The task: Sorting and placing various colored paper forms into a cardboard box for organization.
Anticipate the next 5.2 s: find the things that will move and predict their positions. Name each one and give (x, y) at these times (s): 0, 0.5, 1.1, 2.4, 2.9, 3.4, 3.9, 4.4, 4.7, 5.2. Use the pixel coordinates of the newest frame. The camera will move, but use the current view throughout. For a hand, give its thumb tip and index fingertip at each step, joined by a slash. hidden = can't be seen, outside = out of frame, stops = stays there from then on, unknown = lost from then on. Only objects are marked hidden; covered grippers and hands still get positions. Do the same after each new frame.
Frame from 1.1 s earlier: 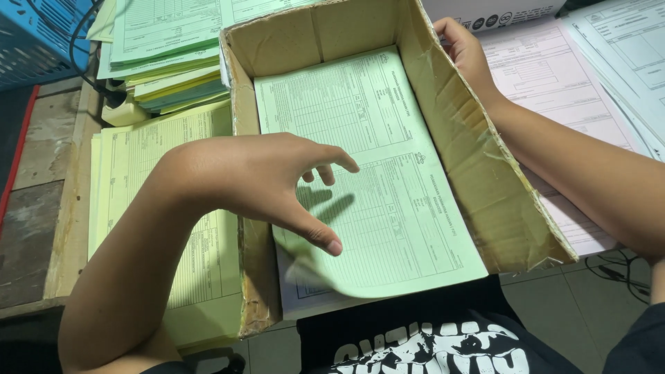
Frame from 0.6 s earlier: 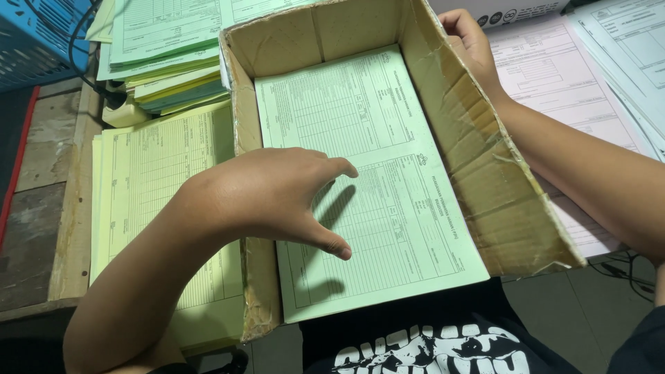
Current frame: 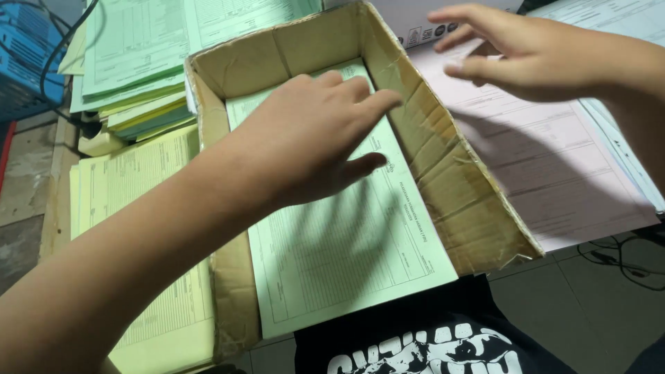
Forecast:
white printed form: (629, 26) (629, 26) (629, 26) (457, 114) (359, 166) (327, 181) (328, 179) (324, 177) (321, 173) (321, 173)
left hand: (382, 165)/(394, 105) (531, 170)/(517, 150) (574, 92)/(587, 93) (397, 89)/(391, 84) (272, 200)/(280, 187) (246, 211)/(269, 165) (300, 319)/(287, 273) (293, 326)/(273, 277) (311, 346)/(274, 246) (336, 353)/(312, 245)
right hand: (454, 68)/(429, 20) (625, 154)/outside (634, 153)/outside unknown

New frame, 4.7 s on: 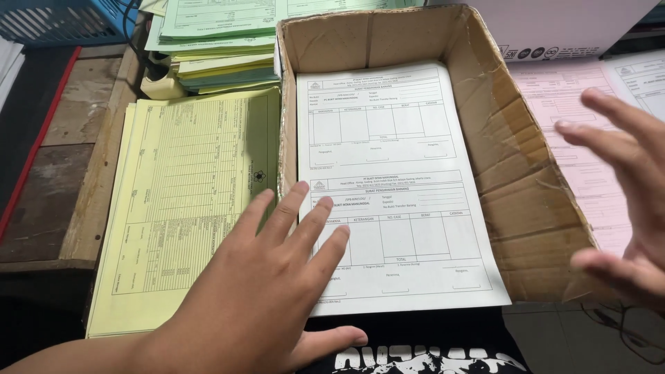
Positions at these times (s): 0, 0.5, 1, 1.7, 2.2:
pink printed form: (587, 161) (587, 161) (587, 161) (592, 156) (600, 150)
left hand: (368, 343)/(346, 231) (390, 356)/(382, 239) (422, 340)/(515, 197) (572, 204)/(580, 186) (580, 187)/(592, 190)
right hand: (579, 266)/(565, 134) (633, 204)/(605, 127) (541, 266)/(532, 190) (600, 231)/(600, 227) outside/(649, 227)

